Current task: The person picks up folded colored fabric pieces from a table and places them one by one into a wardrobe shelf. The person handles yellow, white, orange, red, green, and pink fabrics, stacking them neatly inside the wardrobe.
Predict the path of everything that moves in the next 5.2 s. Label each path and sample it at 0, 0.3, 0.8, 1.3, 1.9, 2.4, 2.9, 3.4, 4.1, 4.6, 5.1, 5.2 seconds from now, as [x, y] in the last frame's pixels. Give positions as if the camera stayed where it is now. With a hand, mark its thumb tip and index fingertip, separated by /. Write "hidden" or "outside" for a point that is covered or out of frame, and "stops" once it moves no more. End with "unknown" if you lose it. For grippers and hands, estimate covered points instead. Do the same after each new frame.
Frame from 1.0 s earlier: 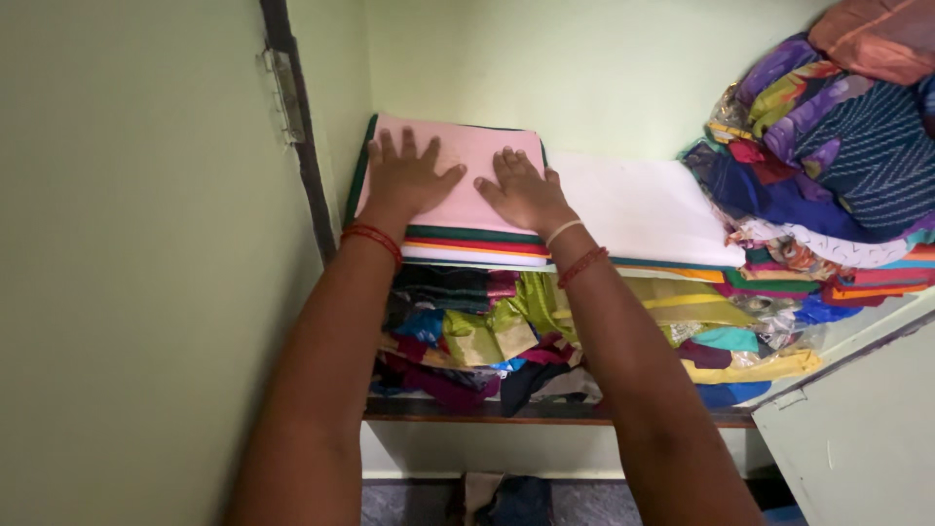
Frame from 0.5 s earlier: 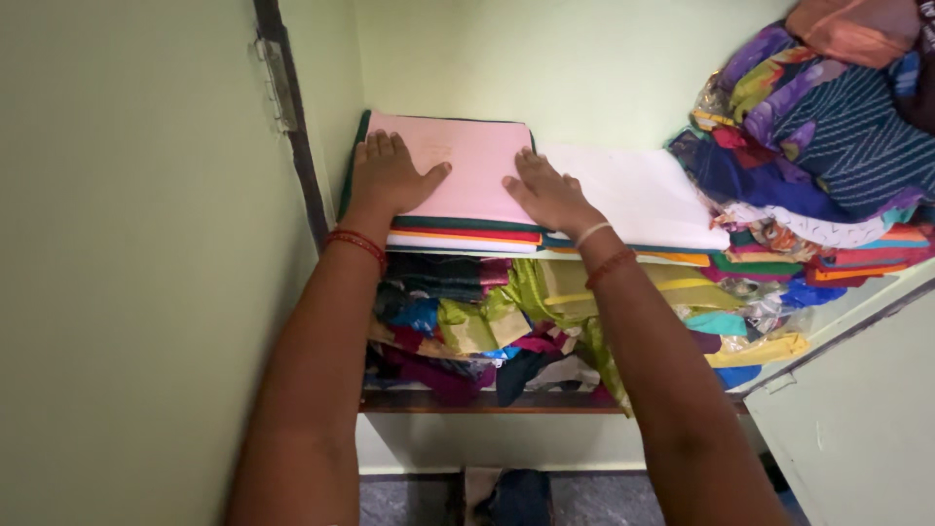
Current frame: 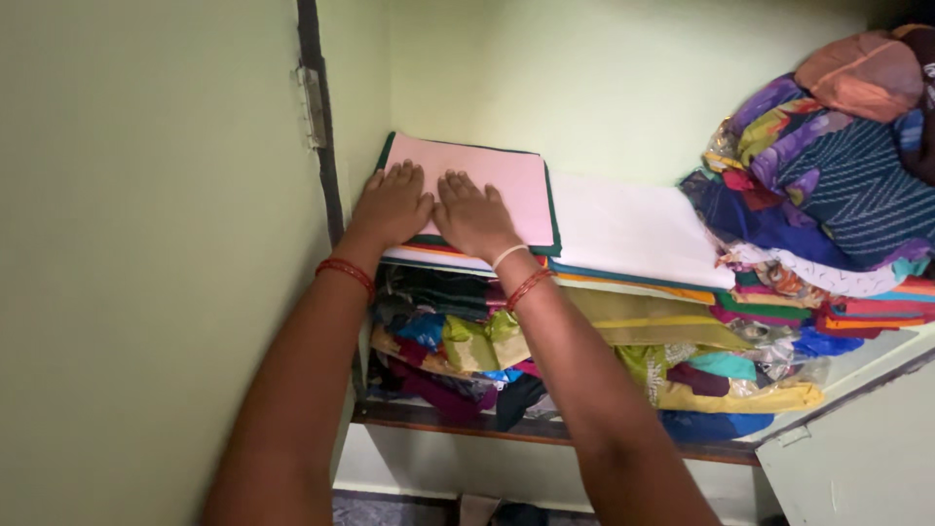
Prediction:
right hand: [436, 206]/[443, 178] [460, 197]/[481, 168] [466, 193]/[489, 162] [467, 194]/[486, 163] [447, 187]/[462, 158] [478, 173]/[507, 148] [499, 201]/[524, 175] [445, 209]/[452, 179] [485, 208]/[500, 181] stops

